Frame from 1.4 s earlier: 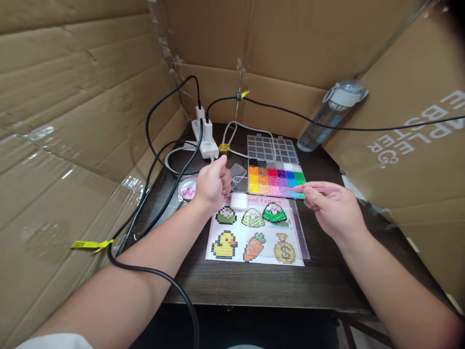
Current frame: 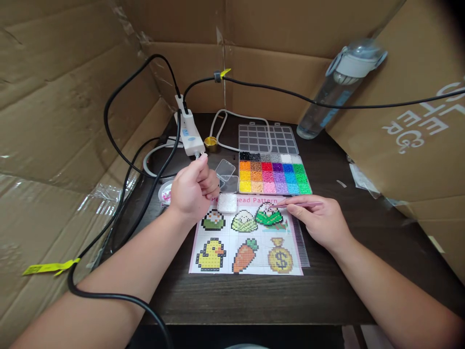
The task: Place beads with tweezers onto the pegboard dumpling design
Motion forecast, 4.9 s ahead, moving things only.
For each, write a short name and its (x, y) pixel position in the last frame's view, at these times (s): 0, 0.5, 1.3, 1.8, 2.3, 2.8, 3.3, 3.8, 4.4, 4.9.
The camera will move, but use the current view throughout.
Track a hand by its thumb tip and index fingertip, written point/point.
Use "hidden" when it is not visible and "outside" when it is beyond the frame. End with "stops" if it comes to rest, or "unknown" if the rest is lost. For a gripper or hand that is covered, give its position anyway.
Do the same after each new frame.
pink tweezers: (292, 205) (293, 204) (293, 201) (313, 185) (305, 175) (303, 184) (264, 203) (254, 208) stops
right hand: (285, 205)/(281, 204) (288, 203)/(283, 203) (288, 201)/(284, 199) (310, 184)/(308, 180) (301, 174)/(300, 172) (296, 183)/(296, 179) (259, 207)/(255, 203) (248, 211)/(244, 205) stops

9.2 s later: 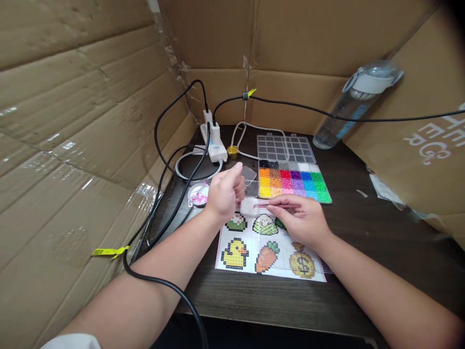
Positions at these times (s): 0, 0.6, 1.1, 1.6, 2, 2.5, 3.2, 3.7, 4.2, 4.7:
pink tweezers: (275, 206) (274, 206) (274, 206) (276, 205) (280, 204) (334, 198) (320, 205) (317, 205) (316, 205) (323, 209)
right hand: (268, 207)/(265, 205) (267, 207)/(265, 205) (266, 208)/(264, 206) (269, 207)/(267, 206) (273, 205)/(272, 205) (318, 200)/(323, 196) (311, 207)/(312, 205) (307, 206)/(309, 204) (308, 206)/(311, 202) (321, 213)/(326, 208)

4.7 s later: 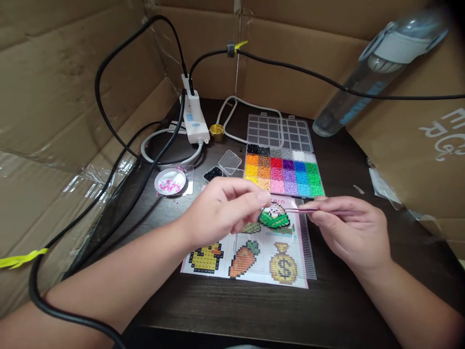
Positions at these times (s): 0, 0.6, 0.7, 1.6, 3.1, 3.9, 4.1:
pink tweezers: (314, 210) (320, 225) (320, 225) (306, 227) stops
left hand: (269, 193)/(267, 209) (290, 221)/(284, 230) (289, 219)/(281, 229) (251, 172)/(291, 191) (252, 175)/(296, 194) stops
right hand: (311, 215)/(318, 209) (317, 232)/(336, 229) (317, 230)/(336, 227) (305, 232)/(316, 230) stops

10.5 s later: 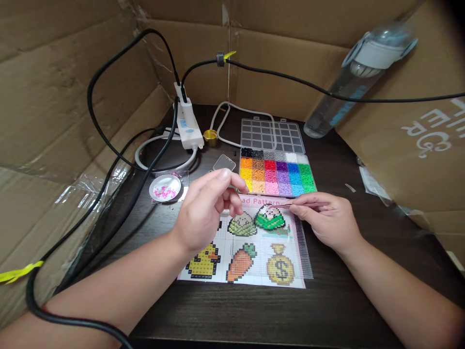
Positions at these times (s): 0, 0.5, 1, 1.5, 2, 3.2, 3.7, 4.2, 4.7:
pink tweezers: (297, 206) (298, 205) (301, 204) (323, 188) (352, 189) (250, 206) (250, 212) stops
left hand: (229, 169)/(245, 189) (230, 170)/(244, 190) (227, 168)/(243, 189) (206, 170)/(225, 197) (215, 189)/(225, 213) (183, 163)/(208, 189) (186, 162)/(209, 187) stops
right hand: (289, 206)/(291, 205) (289, 206)/(291, 205) (291, 206)/(293, 203) (325, 188)/(324, 186) (348, 190)/(354, 191) (241, 211)/(234, 209) stops

